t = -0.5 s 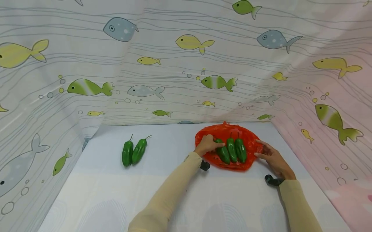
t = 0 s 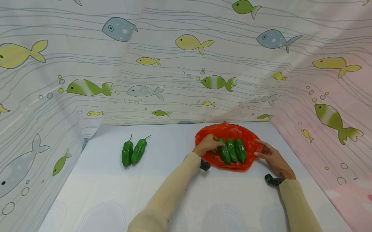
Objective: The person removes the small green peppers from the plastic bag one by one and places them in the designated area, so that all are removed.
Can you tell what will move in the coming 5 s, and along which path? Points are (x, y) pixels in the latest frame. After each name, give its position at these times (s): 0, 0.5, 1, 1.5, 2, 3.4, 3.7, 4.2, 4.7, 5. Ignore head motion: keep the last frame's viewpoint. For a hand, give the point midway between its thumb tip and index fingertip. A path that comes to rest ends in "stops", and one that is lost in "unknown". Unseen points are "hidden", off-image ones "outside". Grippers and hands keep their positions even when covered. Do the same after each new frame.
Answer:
small green pepper: (224, 151) (227, 151) (228, 151) (228, 151) (224, 149) (209, 146) (202, 146) (193, 147) (184, 148) (179, 149)
left hand: (219, 144) (221, 141) (222, 140) (225, 138) (223, 137) (206, 134) (199, 134) (190, 134) (181, 136) (176, 137)

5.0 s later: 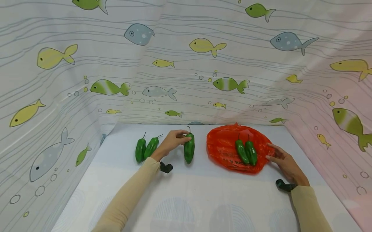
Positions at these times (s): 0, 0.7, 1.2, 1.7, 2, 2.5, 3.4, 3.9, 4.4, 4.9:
small green pepper: (189, 148) (179, 151) (173, 153) (168, 151) (165, 149) (164, 148) (160, 149) stops
left hand: (187, 136) (178, 139) (173, 141) (167, 139) (163, 138) (162, 137) (158, 138) (158, 138) (156, 133) (173, 131)

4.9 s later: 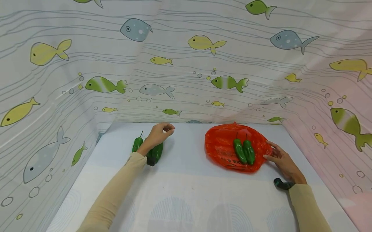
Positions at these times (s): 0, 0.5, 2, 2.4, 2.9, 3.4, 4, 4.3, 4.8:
left hand: (170, 130) (188, 131) (230, 142) (235, 143) (236, 142) (237, 145) stops

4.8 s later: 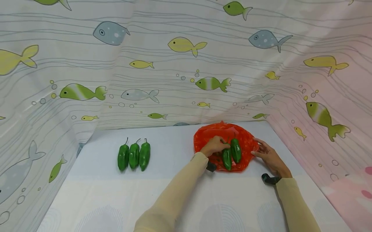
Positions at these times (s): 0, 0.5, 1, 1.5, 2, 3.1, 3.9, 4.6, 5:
small green pepper: (227, 157) (227, 154) (224, 153) (221, 152) (217, 150) (198, 147) (184, 146) (171, 150) (164, 153)
left hand: (225, 147) (227, 142) (225, 140) (222, 139) (219, 138) (198, 133) (182, 133) (168, 137) (162, 140)

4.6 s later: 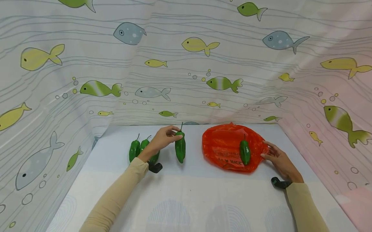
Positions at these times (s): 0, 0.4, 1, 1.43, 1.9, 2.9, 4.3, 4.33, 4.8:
small green pepper: (180, 147) (174, 149) (167, 149) (165, 150) stops
left hand: (178, 134) (172, 137) (165, 137) (164, 138) (163, 141) (174, 136) (208, 139) (209, 140) (220, 141)

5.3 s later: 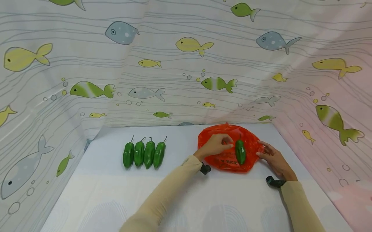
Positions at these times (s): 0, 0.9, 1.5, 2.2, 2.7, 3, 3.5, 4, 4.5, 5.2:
small green pepper: (241, 152) (241, 152) (241, 153) (239, 159) (239, 162) (238, 162) (230, 156) (230, 155) (231, 153) (229, 149)
left hand: (230, 146) (236, 146) (240, 146) (239, 148) (241, 154) (240, 152) (236, 148) (234, 146) (232, 142) (230, 137)

